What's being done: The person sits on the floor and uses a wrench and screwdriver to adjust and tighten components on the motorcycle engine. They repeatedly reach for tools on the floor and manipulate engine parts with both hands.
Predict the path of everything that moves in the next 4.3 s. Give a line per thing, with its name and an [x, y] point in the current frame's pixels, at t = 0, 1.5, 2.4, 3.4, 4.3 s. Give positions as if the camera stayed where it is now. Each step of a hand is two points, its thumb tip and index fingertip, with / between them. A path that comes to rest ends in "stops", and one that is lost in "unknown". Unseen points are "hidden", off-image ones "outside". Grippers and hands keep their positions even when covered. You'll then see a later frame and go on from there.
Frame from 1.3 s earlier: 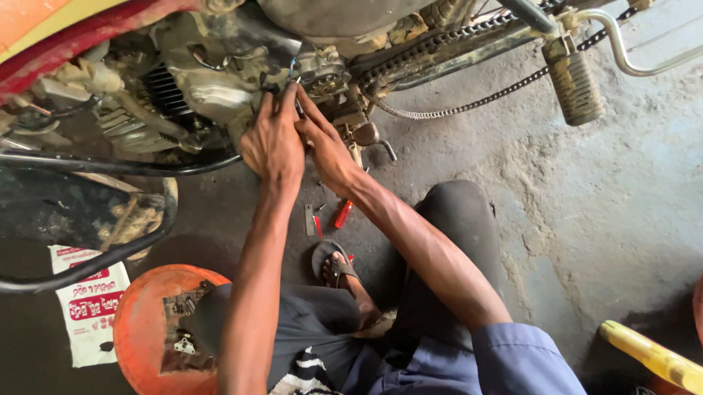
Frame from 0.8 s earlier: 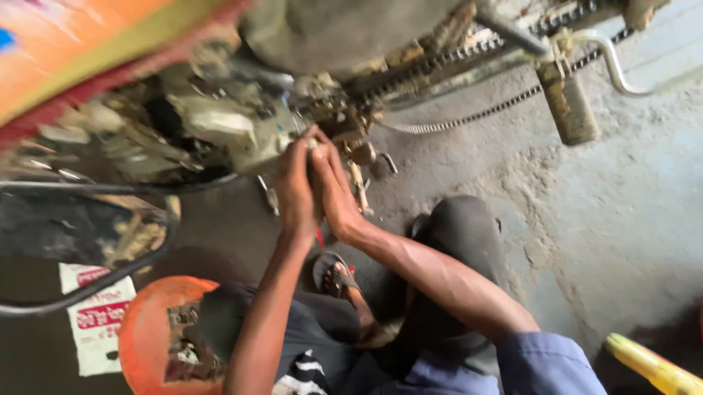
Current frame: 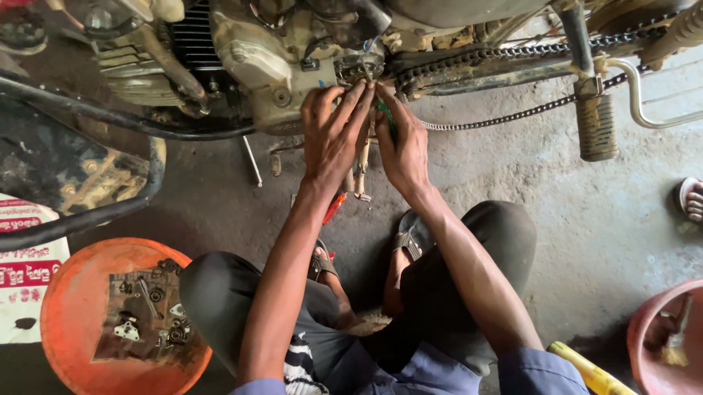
green-handled screwdriver: [382, 108] [378, 87] [370, 91] [372, 106] [392, 93]
left hand: [355, 112]/[367, 83] [340, 89]/[337, 81] [348, 112]/[363, 81] [358, 111]/[363, 74] [368, 119]/[371, 90]
right hand: [383, 122]/[380, 84] [383, 99]/[382, 77] [375, 107]/[374, 72] [375, 105]/[376, 77] [404, 81]/[400, 72]

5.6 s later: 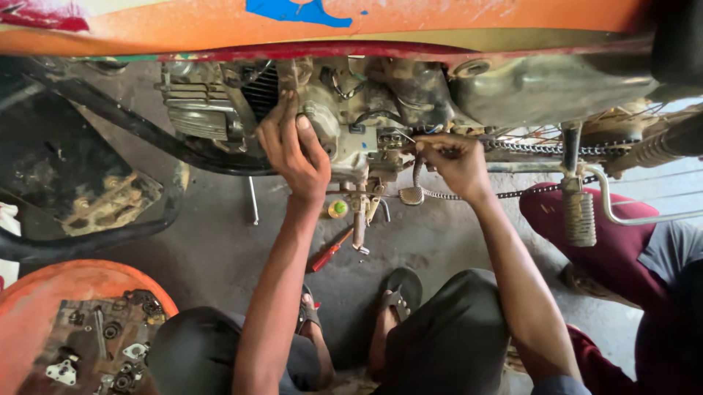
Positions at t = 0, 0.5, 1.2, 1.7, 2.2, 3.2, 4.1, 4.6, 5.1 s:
green-handled screwdriver: [426, 146] [432, 145] [419, 152] [427, 151] [410, 142] hidden [409, 151] hidden hidden
left hand: [301, 118]/[293, 93] [300, 117]/[292, 93] [300, 121]/[291, 97] [299, 121]/[291, 98] [299, 121]/[291, 99] [298, 124]/[289, 104] stops
right hand: [423, 144]/[421, 136] [425, 145]/[428, 138] [415, 155]/[413, 146] [420, 149]/[419, 139] [422, 154]/[416, 141] [460, 112]/[450, 114] [419, 163]/[411, 147] [426, 163]/[425, 156] [437, 158]/[414, 150]

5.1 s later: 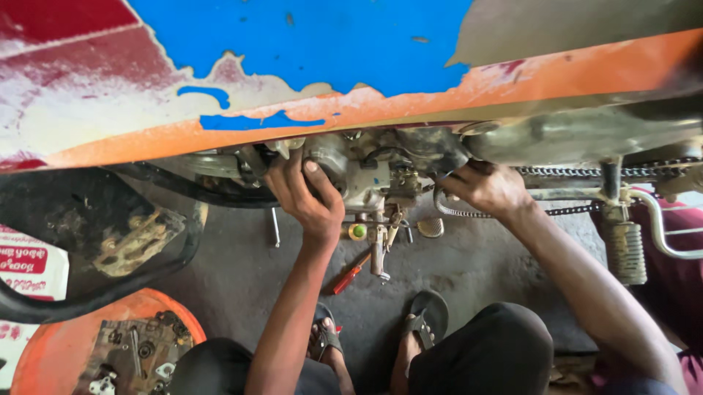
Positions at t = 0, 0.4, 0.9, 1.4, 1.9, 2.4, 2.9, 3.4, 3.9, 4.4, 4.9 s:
left hand: [309, 163]/[299, 142] [309, 163]/[295, 139] [312, 160]/[304, 143] [313, 157]/[305, 134] [315, 156]/[308, 133] [319, 155]/[311, 131] [317, 155]/[310, 131] [305, 169]/[291, 141] [301, 171]/[289, 143] [295, 169]/[284, 145] [295, 174]/[278, 146]
right hand: [460, 180]/[434, 173] [457, 184]/[424, 174] [429, 183]/[419, 174] [440, 177]/[423, 166] [459, 178]/[456, 173] [446, 185]/[449, 183] [388, 194]/[394, 181] [308, 207]/[302, 193] [301, 217]/[294, 195] [331, 223]/[336, 211] [300, 193]/[293, 176]

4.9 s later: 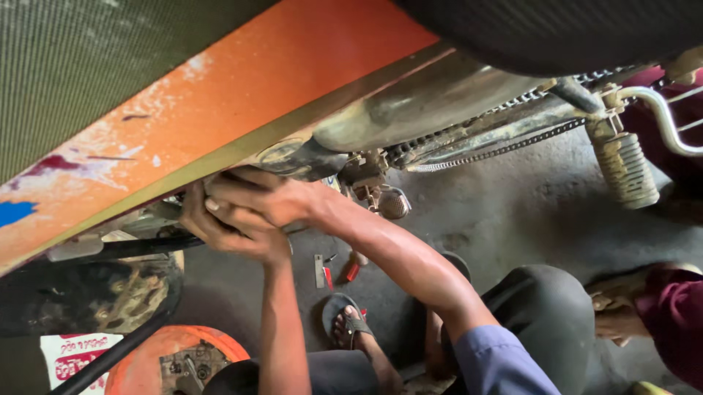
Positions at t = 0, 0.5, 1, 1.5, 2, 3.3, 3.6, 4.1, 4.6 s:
green-handled screwdriver: hidden hidden [269, 185] [313, 160] [307, 163] [312, 144] [320, 146] [310, 151] [300, 156]
left hand: [214, 204]/[194, 178] [216, 202]/[198, 176] [278, 195]/[253, 167] [288, 181]/[291, 159] [285, 187]/[289, 165] [290, 169]/[300, 144] [314, 174]/[312, 151] [302, 161]/[304, 151] [283, 163]/[286, 155]
right hand: [238, 215]/[222, 203] [260, 231]/[248, 218] [269, 179]/[268, 170] [298, 202]/[315, 159] [295, 209]/[304, 168] [308, 200]/[310, 147] [324, 215]/[322, 154] [297, 226]/[316, 154] [271, 226]/[300, 154]

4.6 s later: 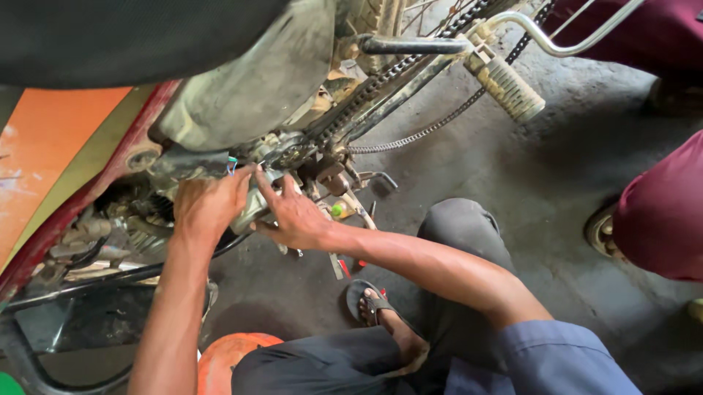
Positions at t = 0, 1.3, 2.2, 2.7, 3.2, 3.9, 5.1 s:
green-handled screwdriver: [261, 167] hidden [310, 156] [314, 153] [302, 159] stops
left hand: [246, 176]/[248, 169] [312, 198]/[310, 186] [276, 204]/[265, 195] [284, 206]/[275, 196] [316, 185]/[294, 168] [321, 182]/[290, 170] [316, 181]/[291, 162]
right hand: [255, 228]/[260, 165] [338, 193]/[333, 173] [321, 167]/[311, 147] [329, 157]/[316, 151] [313, 162]/[307, 144] [317, 165]/[304, 147] [316, 162]/[302, 149]

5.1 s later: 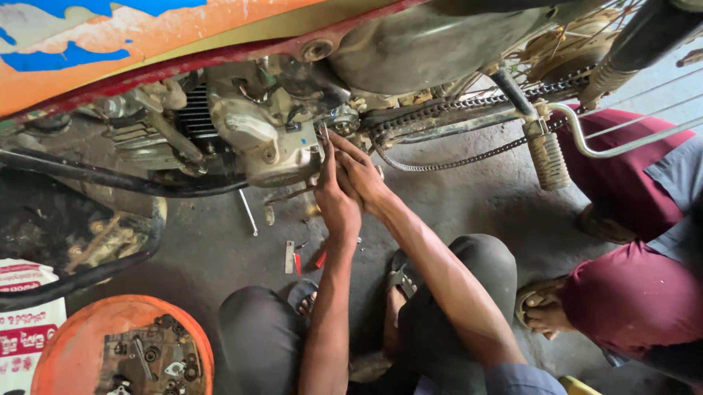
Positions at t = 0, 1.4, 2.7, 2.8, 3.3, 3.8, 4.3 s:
right hand: [337, 151]/[326, 134] [338, 152]/[329, 134] [346, 159]/[336, 137] [345, 159]/[335, 133] [349, 161]/[339, 135] stops

